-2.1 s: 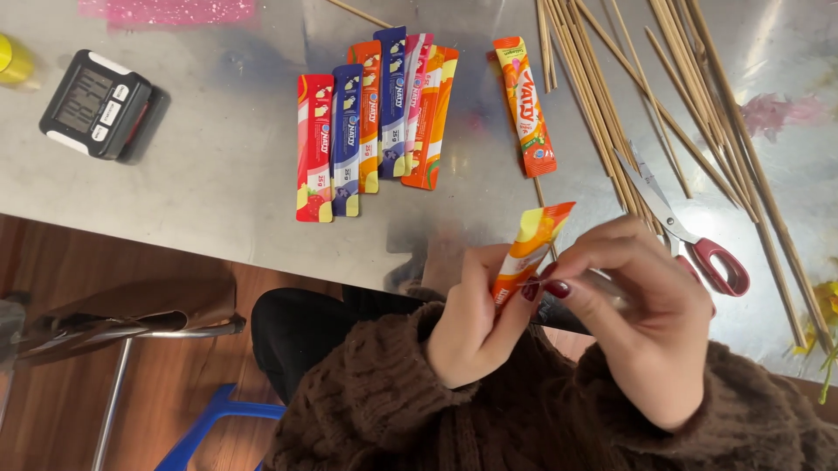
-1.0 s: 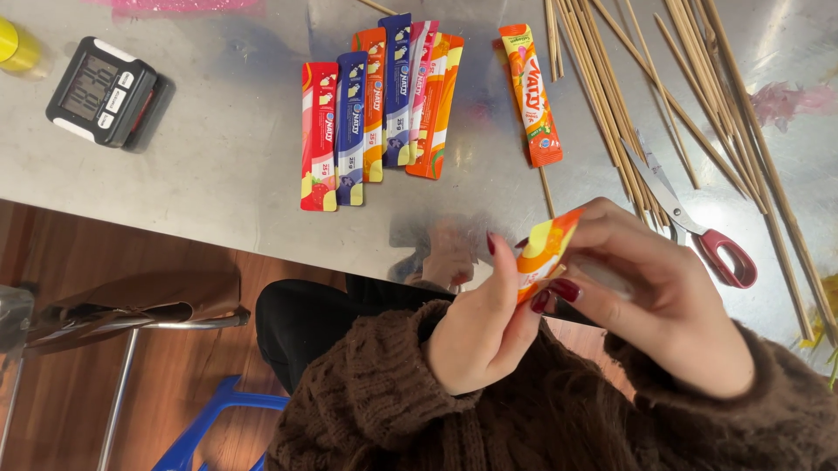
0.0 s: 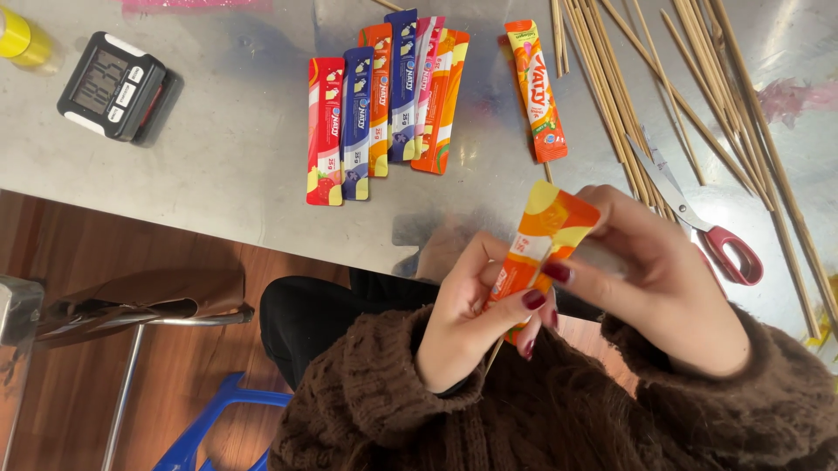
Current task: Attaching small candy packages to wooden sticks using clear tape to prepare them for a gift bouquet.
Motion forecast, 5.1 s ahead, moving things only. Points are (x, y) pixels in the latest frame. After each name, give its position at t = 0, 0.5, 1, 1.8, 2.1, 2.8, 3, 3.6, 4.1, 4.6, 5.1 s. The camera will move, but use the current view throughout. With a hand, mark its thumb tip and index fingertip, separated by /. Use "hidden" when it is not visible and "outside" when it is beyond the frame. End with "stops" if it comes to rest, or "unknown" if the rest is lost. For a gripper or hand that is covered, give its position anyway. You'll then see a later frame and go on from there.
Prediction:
orange candy packet on a wooden stick: (534, 259) (535, 272) (515, 237) (474, 241) (470, 244) (442, 253) (430, 250) (417, 253) (428, 257) (411, 265) (421, 271)
roll of clear tape: (605, 272) (590, 273) (568, 238) (589, 244) (591, 285) (521, 274) (542, 266) (518, 259) (509, 251) (549, 238) (550, 268)
left hand: (535, 293)/(527, 281) (510, 311)/(542, 297) (511, 271)/(516, 255) (460, 248)/(487, 240) (458, 234)/(488, 231) (448, 234)/(459, 207) (439, 233)/(444, 205) (412, 222)/(437, 197) (418, 228)/(412, 172) (407, 238)/(408, 190) (404, 217)/(438, 212)
right hand: (563, 270)/(559, 246) (547, 296)/(502, 240) (526, 251)/(545, 205) (639, 241)/(595, 258) (654, 290)/(603, 286) (522, 316)/(539, 278) (542, 283)/(559, 272) (518, 291)/(529, 264) (517, 281)/(519, 251) (559, 246)/(562, 249) (549, 286)/(565, 264)

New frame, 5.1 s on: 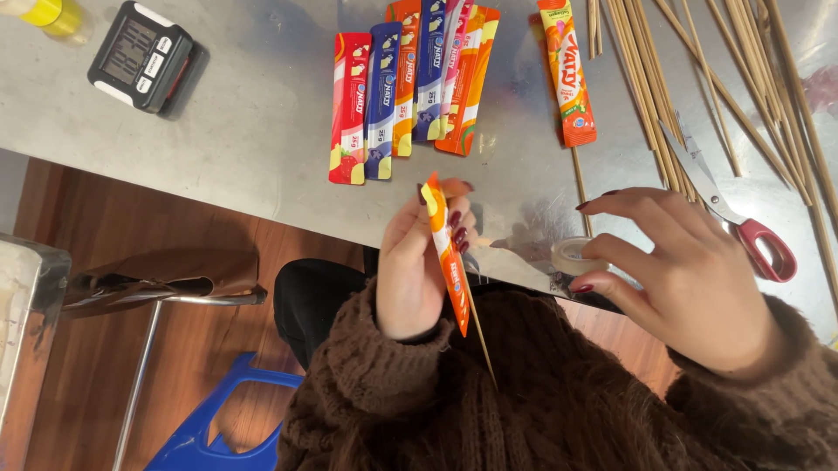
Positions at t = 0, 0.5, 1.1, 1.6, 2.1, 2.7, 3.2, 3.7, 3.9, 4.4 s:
orange candy packet on a wooden stick: (448, 254) (461, 260) (462, 265) (478, 272) (452, 271) (475, 285) (495, 278) (467, 260) (496, 249) (511, 257)
roll of clear tape: (579, 256) (568, 262) (540, 273) (529, 284) (500, 302) (531, 296) (537, 298) (585, 287) (599, 286) (581, 293)
left hand: (433, 198)/(467, 194) (457, 214)/(486, 221) (420, 203)/(468, 222) (470, 226)/(518, 238) (435, 206)/(470, 220) (438, 199)/(486, 257) (533, 290)/(524, 214) (504, 278)/(488, 213) (521, 274)/(498, 210) (530, 262)/(526, 212)
right hand: (578, 274)/(595, 253) (565, 282)/(581, 258) (544, 300)/(549, 268) (527, 311)/(529, 272) (507, 334)/(508, 298) (522, 321)/(551, 302) (516, 325)/(558, 305) (565, 324)/(602, 306) (583, 328)/(614, 301) (567, 324)/(594, 307)

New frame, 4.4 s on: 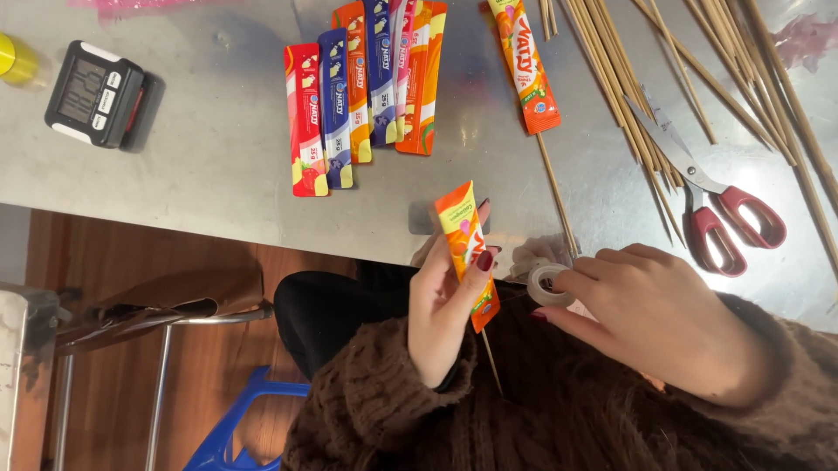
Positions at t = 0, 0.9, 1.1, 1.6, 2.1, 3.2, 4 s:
orange candy packet on a wooden stick: (469, 256) (454, 241) (451, 193) (481, 88) (492, 67) (474, 145) (481, 141)
roll of clear tape: (551, 284) (589, 267) (618, 225) (578, 162) stops
red-handled scissors: (698, 179) (698, 179) (698, 179) (698, 179) (710, 197) (588, 296) (594, 296)
left hand: (485, 261)/(483, 209) (482, 287)/(458, 224) (477, 248)/(449, 188) (500, 155)/(471, 97) (488, 129)/(468, 70) (503, 209)/(470, 143) (503, 204)/(469, 141)
right hand: (545, 316)/(573, 296) (590, 270)/(591, 252) (633, 230)/(639, 221) (689, 235)/(683, 203) (741, 248)/(767, 230) (614, 344)/(618, 339) (614, 343)/(592, 325)

